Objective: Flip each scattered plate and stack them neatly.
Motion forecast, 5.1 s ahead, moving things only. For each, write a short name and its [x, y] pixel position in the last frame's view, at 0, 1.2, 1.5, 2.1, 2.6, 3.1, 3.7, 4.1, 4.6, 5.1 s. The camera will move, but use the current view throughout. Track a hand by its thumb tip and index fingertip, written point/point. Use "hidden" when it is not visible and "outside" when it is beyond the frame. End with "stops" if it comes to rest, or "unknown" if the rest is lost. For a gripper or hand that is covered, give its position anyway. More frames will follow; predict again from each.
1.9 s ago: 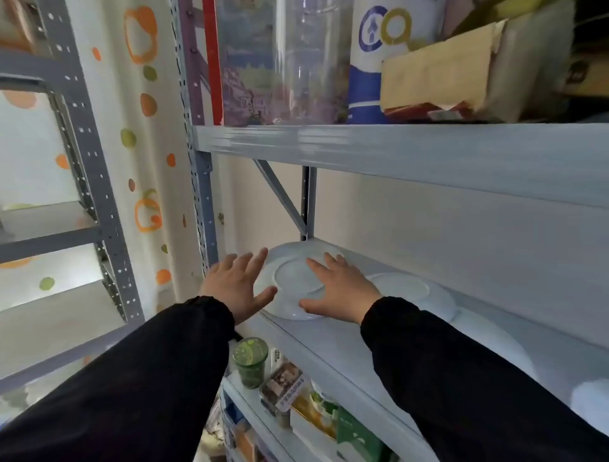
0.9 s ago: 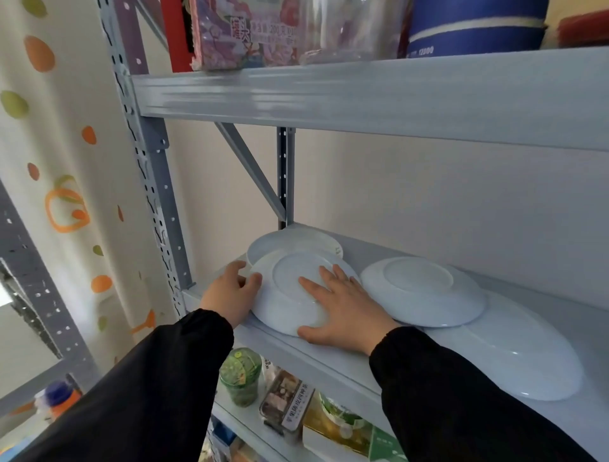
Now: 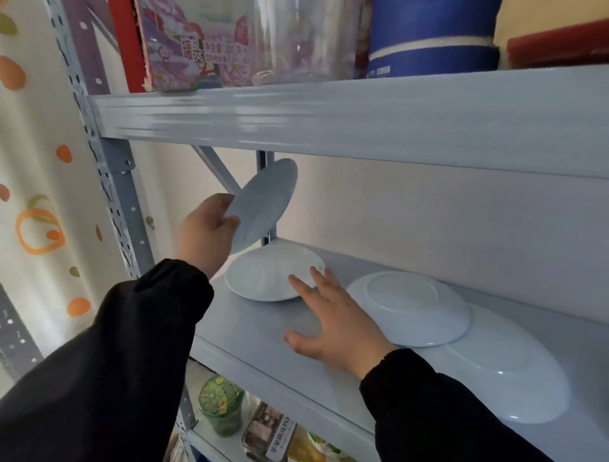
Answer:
pale blue ceramic plate: [261, 205] [274, 261] [274, 260] [260, 264] stops
pale blue ceramic plate: [408, 307] [408, 307] [408, 307] [408, 307] [408, 307] [402, 298] [336, 219] [308, 257] [299, 262] [293, 262]
left hand: [230, 218]/[241, 202] [271, 288]/[283, 279] [269, 284]/[287, 279] [288, 278]/[296, 254] [316, 293]/[325, 263] [288, 302]/[299, 271] [237, 288]/[239, 258] [232, 288]/[233, 257] [234, 292]/[234, 261] [246, 276]/[243, 241]
right hand: [286, 332]/[292, 271] [296, 314]/[305, 260] [296, 314]/[305, 260] [300, 310]/[311, 256] [410, 361]/[372, 300] [409, 317]/[372, 287] [373, 227]/[366, 201] [338, 264]/[336, 250] [325, 256]/[343, 249] [323, 258]/[353, 235]

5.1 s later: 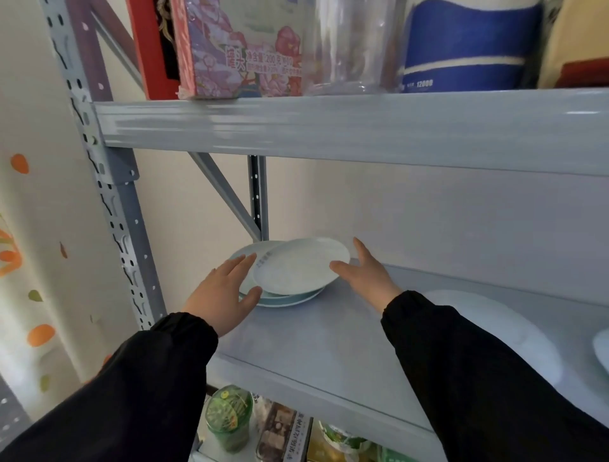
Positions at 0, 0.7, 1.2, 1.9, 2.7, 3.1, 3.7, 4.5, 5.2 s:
pale blue ceramic plate: [490, 335] [490, 335] [490, 335] [479, 364] [396, 395] [394, 394] [270, 282] [261, 262] [265, 264]
left hand: [258, 284]/[251, 249] [388, 300]/[380, 252] [485, 359]/[458, 302] [530, 447]/[477, 356] outside/[390, 411] outside/[383, 402] [226, 310]/[241, 307] [236, 277]/[220, 275] [271, 257]/[245, 224]
right hand: [333, 260]/[356, 236] [433, 304]/[448, 251] [499, 365]/[501, 295] [522, 417]/[488, 327] [538, 439]/[492, 345] [513, 452]/[452, 344] [359, 336]/[352, 259] [351, 333]/[340, 270] [354, 328]/[347, 268]

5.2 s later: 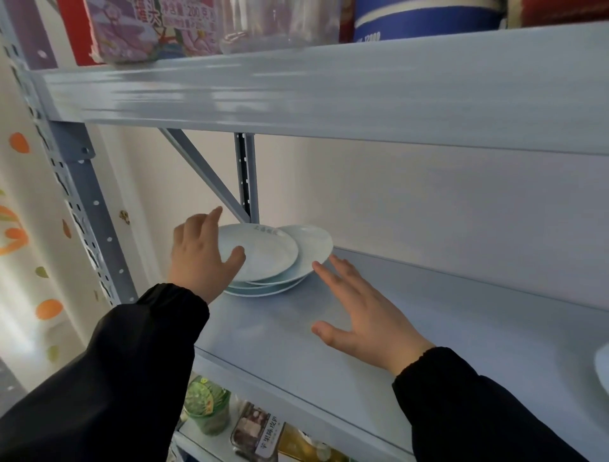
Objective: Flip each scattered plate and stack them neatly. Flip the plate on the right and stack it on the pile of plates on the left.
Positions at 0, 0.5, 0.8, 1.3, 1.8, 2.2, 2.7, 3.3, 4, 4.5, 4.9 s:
left hand: [239, 245]/[215, 209] [348, 290]/[334, 231] [428, 310]/[410, 243] [591, 374]/[557, 284] outside outside/[599, 333] outside/[601, 331] outside outside/[602, 358] outside outside
right hand: [315, 324]/[316, 260] [370, 332]/[377, 262] [461, 354]/[468, 274] outside outside outside outside outside outside outside outside

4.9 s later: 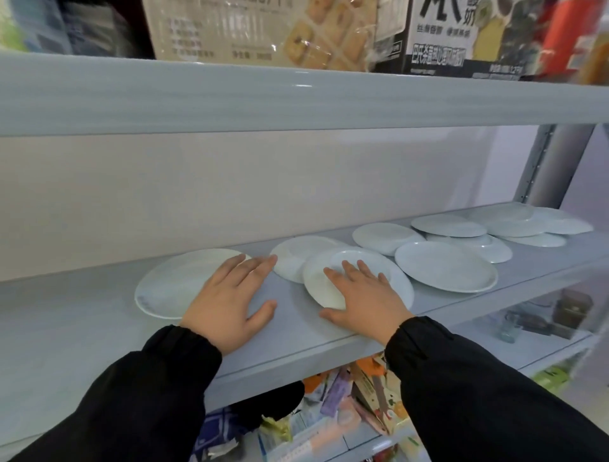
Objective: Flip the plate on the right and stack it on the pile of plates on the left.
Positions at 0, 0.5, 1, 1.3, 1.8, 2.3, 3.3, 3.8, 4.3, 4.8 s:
pale blue ceramic plate: [358, 280] [363, 278] [334, 222] [270, 213] [186, 257] [165, 287] stops
left hand: [270, 301]/[269, 260] [292, 298]/[290, 259] [240, 299]/[237, 259] [189, 306]/[185, 264] [120, 309]/[104, 266] [114, 311]/[97, 270] [175, 295]/[160, 258] [264, 282]/[251, 247] [329, 282]/[316, 250] [335, 286]/[312, 259]
right hand: [322, 308]/[327, 265] [352, 297]/[340, 275] [354, 233]/[322, 200] [299, 207]/[282, 170] [234, 254]/[220, 235] [188, 289]/[209, 297] [203, 284]/[215, 265] [283, 281]/[292, 248] [337, 281]/[339, 250] [344, 276]/[338, 247]

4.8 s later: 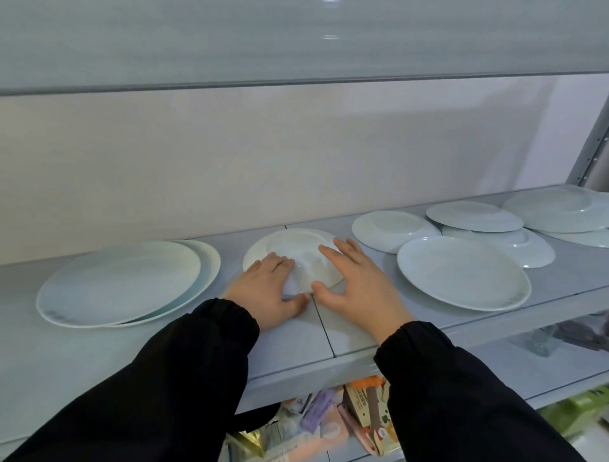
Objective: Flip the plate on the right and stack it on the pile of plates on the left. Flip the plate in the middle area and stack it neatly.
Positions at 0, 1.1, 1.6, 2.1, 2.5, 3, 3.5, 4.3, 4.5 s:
pale blue ceramic plate: [295, 262] [272, 349] [236, 300] [130, 242] [126, 251] [172, 265] [167, 266] stops
left hand: [309, 293]/[291, 256] [242, 418]/[251, 384] [169, 344]/[186, 300] [29, 277]/[53, 254] outside/[20, 278] [31, 338]/[20, 317] [28, 332]/[14, 307] [265, 287]/[252, 250] [343, 296]/[328, 255]
right hand: [315, 284]/[319, 244] [310, 290]/[310, 266] [293, 245]/[277, 225] [156, 352]/[122, 294] [187, 293]/[126, 283] [177, 298]/[165, 288] [160, 308]/[155, 270] [346, 297]/[340, 245] [414, 311]/[407, 257]

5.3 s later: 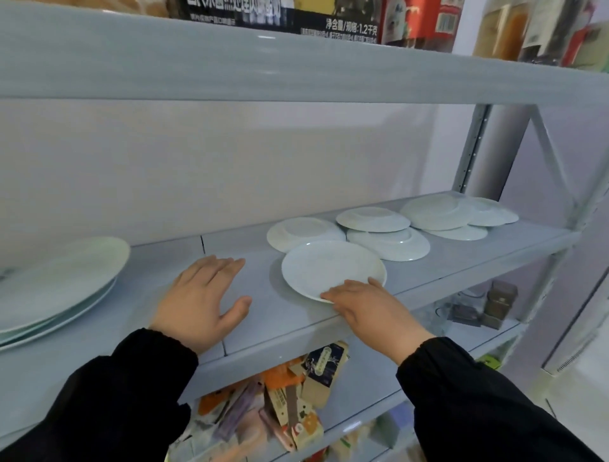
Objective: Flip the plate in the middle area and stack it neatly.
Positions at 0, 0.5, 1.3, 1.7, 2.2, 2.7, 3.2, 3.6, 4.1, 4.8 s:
pale blue ceramic plate: [334, 271] [237, 269] [229, 270] stops
pale blue ceramic plate: [304, 233] [304, 233] [304, 233] [304, 233] [304, 233] [305, 245] [323, 290] [285, 272] [174, 263] [187, 278]
left hand: [245, 297]/[236, 266] [212, 292]/[204, 265] [219, 293]/[211, 265] [221, 296]/[211, 262] [338, 265]/[323, 241] [354, 260]/[324, 235] [361, 329]/[352, 285] [299, 317]/[299, 275] [180, 289]/[168, 275] [193, 282]/[136, 288]
right hand: [339, 298]/[320, 288] [250, 294]/[233, 289] [245, 308]/[241, 265] [250, 297]/[249, 253] [340, 248]/[328, 221] [353, 242]/[332, 219] [357, 245]/[330, 228] [364, 231]/[336, 219] [315, 261]/[294, 236] [325, 259]/[294, 240]

